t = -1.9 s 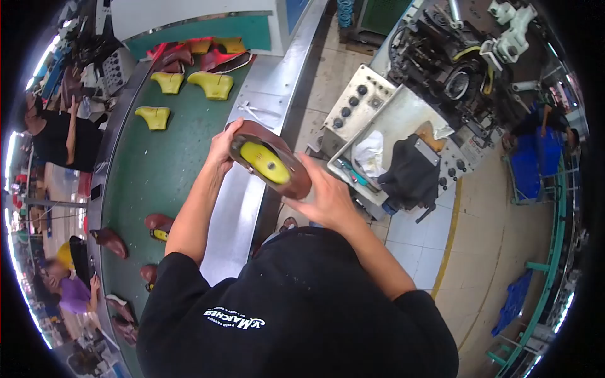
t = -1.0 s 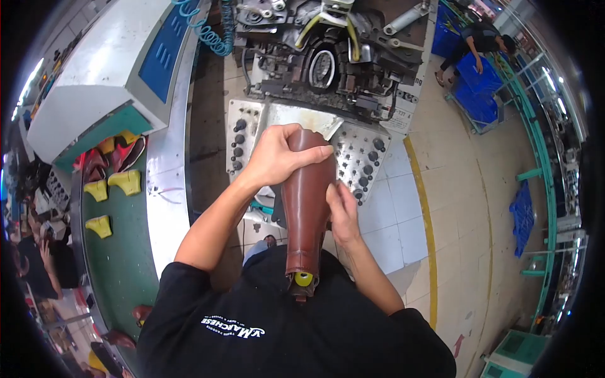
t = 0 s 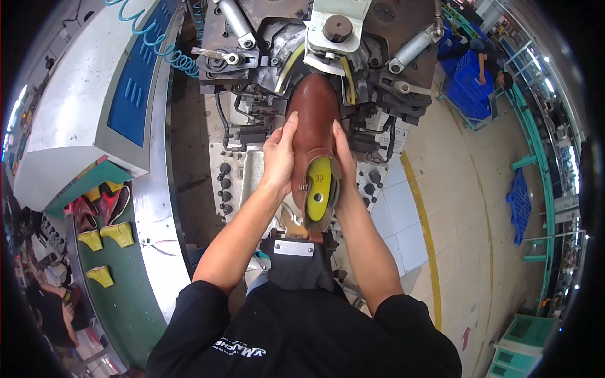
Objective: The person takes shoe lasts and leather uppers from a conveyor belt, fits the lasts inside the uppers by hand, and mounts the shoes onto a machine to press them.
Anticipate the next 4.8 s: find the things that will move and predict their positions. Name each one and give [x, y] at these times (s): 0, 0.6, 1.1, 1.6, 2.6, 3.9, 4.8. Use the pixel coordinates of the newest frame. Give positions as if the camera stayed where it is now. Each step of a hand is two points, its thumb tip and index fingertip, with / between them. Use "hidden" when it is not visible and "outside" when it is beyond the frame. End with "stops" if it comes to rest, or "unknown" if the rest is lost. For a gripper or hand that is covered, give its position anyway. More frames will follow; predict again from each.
brown leather boot on yellow last: [315, 149] [315, 150] [312, 149] [310, 149] [310, 150] [308, 160] [308, 161]
left hand: [293, 117]/[303, 124] [294, 112]/[303, 123] [292, 119]/[304, 131] [286, 136]/[299, 135] [290, 120]/[306, 130] [241, 212]/[258, 220] [224, 281]/[232, 288]
right hand: [337, 126]/[319, 125] [337, 125]/[318, 132] [334, 127]/[323, 134] [336, 143]/[324, 142] [333, 133]/[318, 132] [336, 163]/[316, 161] [324, 165]/[308, 162]

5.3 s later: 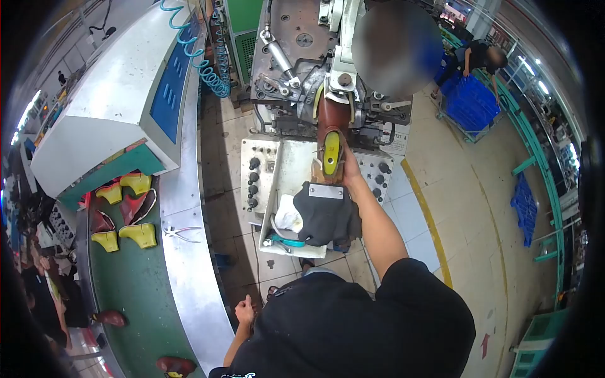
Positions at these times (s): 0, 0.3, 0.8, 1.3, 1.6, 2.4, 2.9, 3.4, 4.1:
brown leather boot on yellow last: [332, 135] [332, 134] [332, 137] [334, 135] [333, 136] [333, 135] [301, 163] [194, 286] [159, 339]
left hand: [249, 295]/[252, 304] [250, 298]/[252, 306] [256, 300]/[256, 307] [259, 304]/[258, 310] [260, 301]/[259, 307] [264, 294]/[264, 301] [246, 280]/[248, 279] [190, 311]/[168, 298] [167, 339]/[165, 347]
right hand: [344, 137]/[327, 140] [344, 138]/[327, 141] [344, 139]/[328, 141] [344, 139]/[328, 140] [344, 139]/[328, 141] [345, 135]/[331, 134] [319, 164]/[298, 170] [201, 287]/[198, 293] [180, 289]/[180, 279]

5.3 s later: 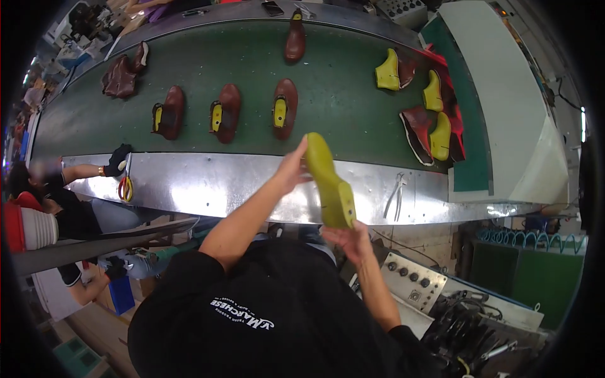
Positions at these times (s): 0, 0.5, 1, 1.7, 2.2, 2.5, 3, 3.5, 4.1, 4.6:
yellow shoe last: [329, 181] [326, 217] [338, 224] [341, 216] [363, 230] [363, 230] [363, 230] [363, 230] [362, 255] [383, 245]
brown leather boot upper: [418, 133] [418, 133] [418, 133] [412, 132] [408, 151] [399, 209] [323, 244] [328, 228] [327, 212] [339, 198]
left hand: [308, 145]/[310, 153] [340, 188]/[342, 173] [348, 192]/[340, 190] [346, 186]/[336, 180] [424, 181]/[439, 166] [409, 237]/[424, 237] [339, 214]/[341, 214] [356, 223]/[350, 217] [355, 188]/[341, 174] [373, 177]/[359, 173]
right hand: [351, 222]/[334, 210] [309, 244]/[320, 236] [323, 254]/[335, 248] [425, 160]/[435, 154] [440, 169]/[432, 171] [435, 244]/[422, 235] [369, 289]/[356, 267] [351, 253]/[339, 237] [349, 242]/[346, 241] [364, 243]/[357, 236]

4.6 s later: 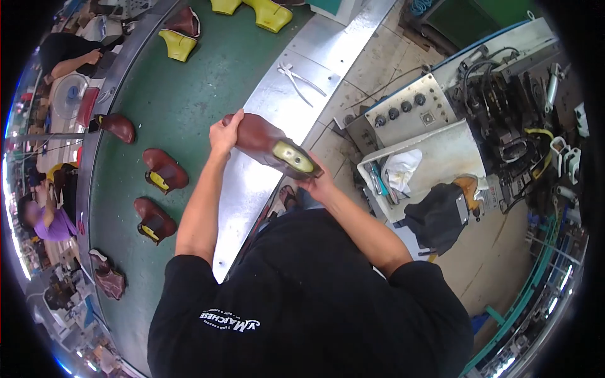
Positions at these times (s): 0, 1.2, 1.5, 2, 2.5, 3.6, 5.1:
yellow shoe last: [290, 157] [374, 342] [475, 340] [540, 240] [547, 209] [537, 209] [537, 212]
brown leather boot upper: [268, 145] [387, 253] [484, 281] [544, 222] [547, 193] [536, 188] [537, 191]
left hand: [242, 112]/[237, 122] [417, 164]/[399, 146] [500, 217]/[491, 191] [529, 171]/[515, 174] [531, 155]/[520, 159] [509, 153]/[508, 159] [521, 150]/[511, 155]
right hand: [311, 153]/[300, 156] [395, 202]/[384, 185] [466, 232]/[457, 220] [527, 194]/[517, 184] [527, 179]/[519, 167] [512, 182]/[507, 174] [521, 181]/[508, 168]

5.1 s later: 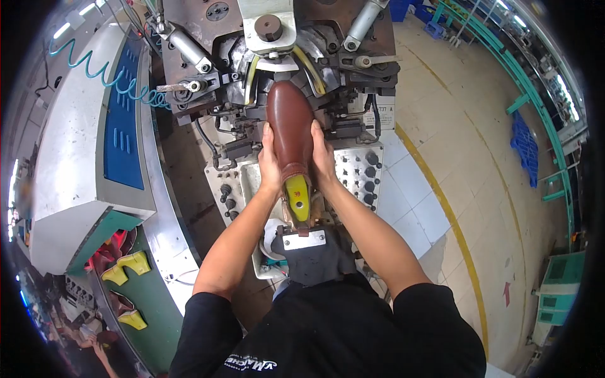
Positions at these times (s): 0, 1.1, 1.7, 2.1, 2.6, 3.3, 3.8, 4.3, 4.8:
yellow shoe last: [298, 196] [302, 181] [300, 180] [300, 181] [301, 178] [301, 177] [301, 182] [304, 180] [296, 153]
brown leather boot upper: [292, 151] [298, 159] [295, 160] [295, 162] [296, 160] [296, 159] [297, 162] [299, 160] [294, 166]
left hand: [262, 128]/[284, 126] [254, 285]/[269, 287] [264, 311]/[271, 316] [263, 327]/[270, 332] [263, 323]/[269, 326] [266, 322]/[271, 326] [267, 311]/[271, 317] [275, 315]/[279, 319] [259, 328]/[266, 331]
right hand: [318, 123]/[304, 128] [313, 150]/[294, 155] [312, 163]/[292, 166] [311, 164]/[290, 167] [312, 161]/[292, 163] [314, 159]/[292, 160] [312, 156]/[294, 157] [313, 156]/[295, 157] [312, 166]/[293, 164]

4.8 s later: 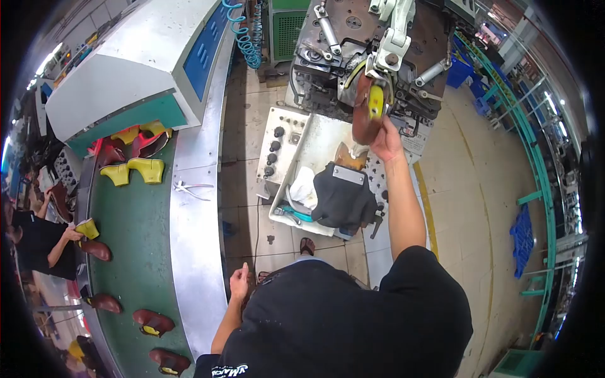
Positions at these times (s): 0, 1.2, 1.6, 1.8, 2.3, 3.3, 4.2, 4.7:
yellow shoe last: [375, 102] [151, 273] [131, 267] [128, 267] [132, 280] [133, 296] [135, 302] [135, 302]
brown leather boot upper: [370, 110] [149, 270] [128, 265] [126, 265] [129, 278] [130, 293] [131, 298] [131, 298]
yellow shoe last: [147, 169] [147, 169] [147, 169] [147, 169] [147, 169] [147, 169] [149, 177] [171, 282]
left hand: [245, 265]/[248, 273] [163, 297]/[161, 285] [149, 290]/[147, 276] [147, 289]/[145, 275] [150, 298]/[146, 284] [141, 289]/[139, 301] [201, 276]/[193, 285] [129, 296]/[135, 292]
right hand: [382, 113]/[369, 109] [173, 258]/[175, 258] [110, 236]/[114, 234] [108, 247]/[111, 240] [110, 260]/[113, 254] [186, 225]/[187, 215] [145, 199]/[154, 187] [185, 291]/[169, 279]

